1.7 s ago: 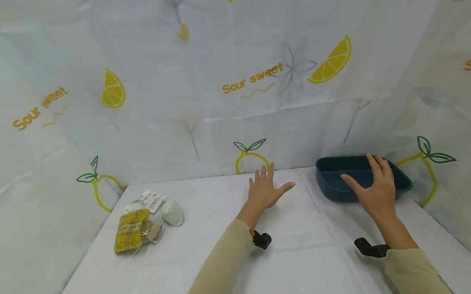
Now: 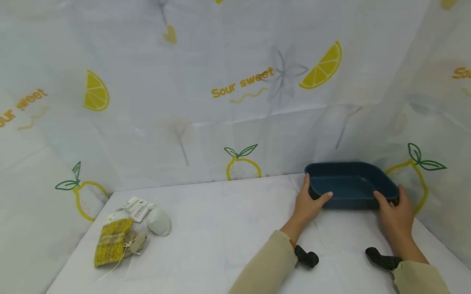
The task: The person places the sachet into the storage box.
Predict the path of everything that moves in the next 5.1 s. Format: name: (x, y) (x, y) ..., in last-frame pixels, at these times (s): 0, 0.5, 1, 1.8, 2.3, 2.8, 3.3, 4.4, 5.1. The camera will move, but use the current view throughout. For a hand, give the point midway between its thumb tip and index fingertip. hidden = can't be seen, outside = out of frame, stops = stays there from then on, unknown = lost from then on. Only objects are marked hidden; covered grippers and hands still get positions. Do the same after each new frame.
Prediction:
dark blue storage box: (350, 185) (347, 186) (336, 185) (309, 186) (289, 187) (277, 188) (267, 189) (242, 190) (242, 190)
left hand: (326, 183) (321, 183) (311, 183) (283, 184) (264, 187) (251, 188) (242, 189) (215, 192) (211, 190)
right hand: (400, 189) (393, 190) (380, 188) (346, 189) (324, 189) (311, 189) (300, 188) (272, 190) unknown

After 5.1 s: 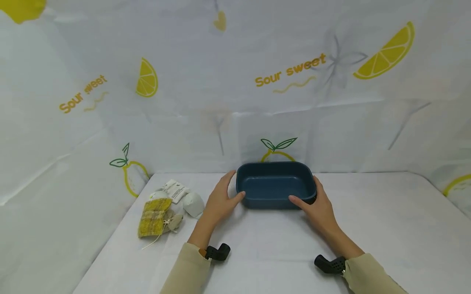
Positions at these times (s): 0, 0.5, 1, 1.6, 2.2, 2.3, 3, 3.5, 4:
pale gray sachet: (194, 205) (194, 205) (195, 205) (197, 204) (199, 192) (202, 190) (245, 174) (258, 174) (261, 177)
left hand: (244, 182) (216, 187) (214, 196) (211, 204) (215, 191) (218, 189) (257, 172) (271, 173) (273, 178)

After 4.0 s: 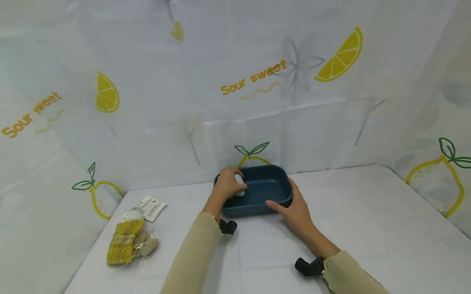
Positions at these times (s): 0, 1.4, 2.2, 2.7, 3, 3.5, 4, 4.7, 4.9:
pale gray sachet: (238, 184) (234, 195) (229, 195) stops
white printed packet: (152, 208) (152, 208) (152, 208) (151, 206) (151, 205) (150, 203) (174, 201) stops
left hand: (250, 183) (243, 183) (165, 176) (161, 188) (165, 194) (173, 197) (185, 199) stops

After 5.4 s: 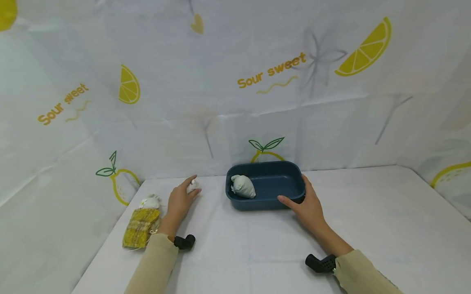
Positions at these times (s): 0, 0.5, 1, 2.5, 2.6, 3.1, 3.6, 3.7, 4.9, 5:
white printed packet: (194, 185) (197, 179) (214, 175) (242, 181) (241, 180) (244, 181) (247, 185) (247, 186) (247, 195) (247, 195)
left hand: (203, 183) (209, 178) (228, 173) (255, 181) (256, 180) (258, 181) (258, 184) (258, 186) (225, 193) (215, 193)

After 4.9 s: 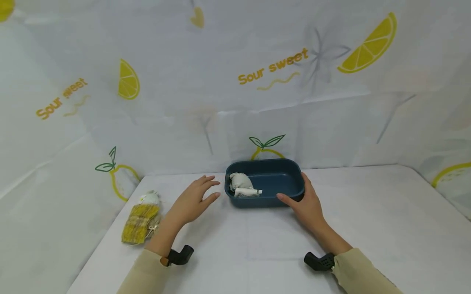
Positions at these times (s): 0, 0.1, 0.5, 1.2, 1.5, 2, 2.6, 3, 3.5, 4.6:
yellow plaid sachet: (139, 224) (139, 224) (141, 222) (144, 219) (146, 218) (145, 216) (137, 214) (138, 206) (156, 194) (234, 173)
left hand: (224, 190) (215, 190) (176, 191) (156, 211) (159, 214) (158, 214) (148, 208) (150, 206) (172, 192) (245, 173)

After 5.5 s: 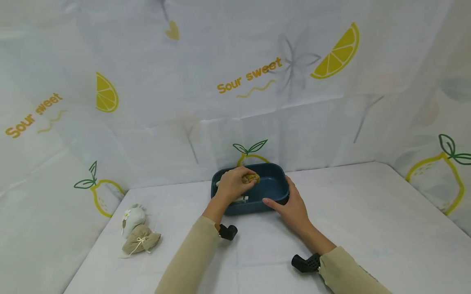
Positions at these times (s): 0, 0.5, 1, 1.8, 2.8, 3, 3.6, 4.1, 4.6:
yellow plaid sachet: (249, 178) (256, 189) (256, 191) (245, 192) stops
beige drawstring sachet: (141, 240) (141, 240) (141, 240) (141, 240) (141, 240) (141, 240) (145, 235) (154, 239) (150, 235)
left hand: (261, 178) (267, 192) (268, 192) (220, 185) (160, 218) (163, 222) (164, 229) (174, 229) (166, 226)

